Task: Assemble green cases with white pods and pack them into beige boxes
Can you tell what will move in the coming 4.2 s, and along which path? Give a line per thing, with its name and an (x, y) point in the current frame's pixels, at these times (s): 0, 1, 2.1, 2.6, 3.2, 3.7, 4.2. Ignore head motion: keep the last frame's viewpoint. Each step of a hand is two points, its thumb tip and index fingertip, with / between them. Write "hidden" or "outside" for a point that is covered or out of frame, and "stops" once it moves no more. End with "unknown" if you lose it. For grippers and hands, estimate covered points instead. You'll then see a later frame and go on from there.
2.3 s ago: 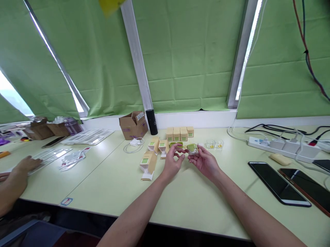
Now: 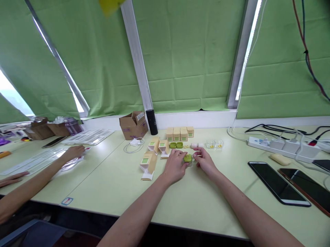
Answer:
beige box with green label: (148, 163) (150, 170) (185, 141) (194, 142) (185, 153) (185, 156) (184, 152)
left hand: (188, 164)/(190, 155) (160, 149)/(156, 141) (185, 150)/(182, 139) (186, 151)/(181, 137) (179, 154)/(182, 148) (179, 156)/(183, 153) (183, 156)/(180, 145)
right hand: (192, 155)/(194, 150) (196, 154)/(199, 150) (191, 149)/(193, 146) (195, 148)/(194, 141) (193, 159)/(195, 144) (196, 156)/(197, 149) (197, 153)/(199, 149)

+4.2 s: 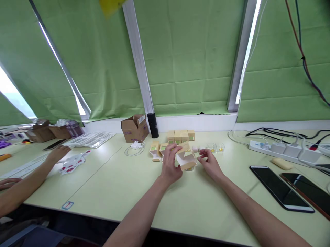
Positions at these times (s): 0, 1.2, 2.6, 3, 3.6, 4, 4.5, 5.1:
left hand: (185, 159)/(181, 149) (183, 153)/(180, 147) (186, 157)/(185, 148) (187, 158)/(186, 149) (187, 159)/(186, 150) (188, 160)/(187, 151) (187, 163)/(188, 150) (196, 171)/(188, 147)
right hand: (199, 157)/(200, 153) (195, 157)/(193, 151) (197, 158)/(192, 151) (196, 158)/(192, 151) (195, 158)/(193, 152) (195, 157)/(194, 153) stops

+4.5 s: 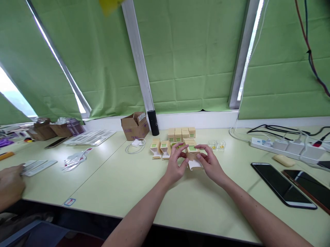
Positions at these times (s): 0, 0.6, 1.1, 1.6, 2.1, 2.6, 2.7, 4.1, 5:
beige box with green label: (192, 150) (193, 150) (191, 150) (190, 149) (190, 149) (190, 150) (190, 150) (188, 146) (181, 146)
left hand: (188, 160)/(189, 147) (197, 168)/(189, 144) (192, 161)/(187, 145) (189, 158)/(185, 146) (189, 156)/(185, 147) (190, 156)/(186, 147) (190, 157)/(187, 147) (186, 154)/(187, 147) (180, 150)/(176, 143)
right hand: (197, 154)/(195, 148) (197, 153)/(196, 148) (199, 153)/(195, 149) (200, 154)/(193, 151) (195, 158)/(194, 152) (194, 156)/(194, 151) (195, 156)/(194, 151) (196, 155)/(190, 149) (190, 170)/(180, 158)

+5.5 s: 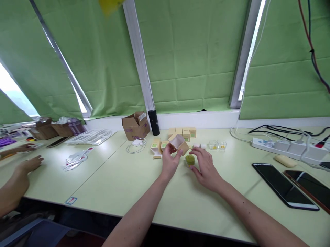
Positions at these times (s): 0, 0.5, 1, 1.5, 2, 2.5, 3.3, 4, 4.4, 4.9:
green case with clear base: (190, 161) (192, 160) (198, 159) (198, 159) (198, 159) (203, 146) (200, 148) (195, 153) (192, 157) (191, 159)
beige box with green label: (179, 145) (180, 148) (187, 161) (187, 161) (186, 162) (187, 164) (189, 164) (190, 165) stops
left hand: (182, 149)/(177, 144) (182, 152)/(176, 143) (186, 164)/(185, 152) (183, 155)/(182, 155) (183, 153)/(183, 148) (183, 155)/(184, 147) (181, 159)/(185, 147) stops
right hand: (193, 166)/(189, 155) (195, 163)/(192, 152) (201, 162)/(199, 151) (203, 160)/(200, 149) (201, 161)/(199, 151) (205, 149)/(211, 142) (202, 150)/(209, 145) (196, 158)/(197, 149) (194, 161)/(193, 153) (193, 162)/(192, 157)

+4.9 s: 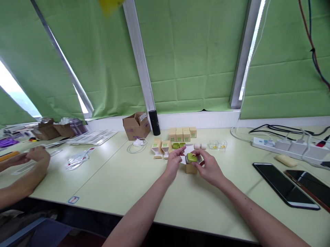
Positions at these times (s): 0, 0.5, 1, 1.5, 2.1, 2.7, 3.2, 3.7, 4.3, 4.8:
left hand: (181, 161)/(186, 148) (182, 161)/(186, 148) (182, 161)/(186, 148) (182, 160)/(186, 148) (183, 160)/(187, 148) (189, 158)/(187, 149) stops
right hand: (194, 162)/(192, 156) (194, 158)/(191, 160) (191, 157)/(191, 160) (200, 152)/(198, 152) (199, 153)/(200, 152) (200, 155)/(200, 152) (199, 159)/(200, 152) (194, 157)/(197, 154) stops

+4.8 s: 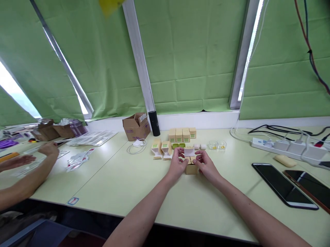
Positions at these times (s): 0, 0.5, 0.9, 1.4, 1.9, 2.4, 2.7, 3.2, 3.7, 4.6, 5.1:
left hand: (189, 160)/(184, 152) (189, 161)/(185, 154) (188, 160)/(185, 156) (187, 161)/(185, 157) (184, 161)/(185, 159) (186, 164)/(186, 162) (186, 165)/(186, 164) (186, 166)/(187, 166) (187, 165)/(187, 167) (180, 160)/(183, 162) (180, 159)/(186, 158)
right hand: (193, 160)/(196, 155) (194, 159)/(196, 154) (194, 159)/(196, 154) (195, 157)/(196, 157) (195, 159)/(196, 159) (195, 162)/(197, 160) (196, 163)/(197, 162) (195, 163)/(197, 164) (195, 163)/(196, 165) (198, 160)/(200, 158) (195, 167)/(197, 156)

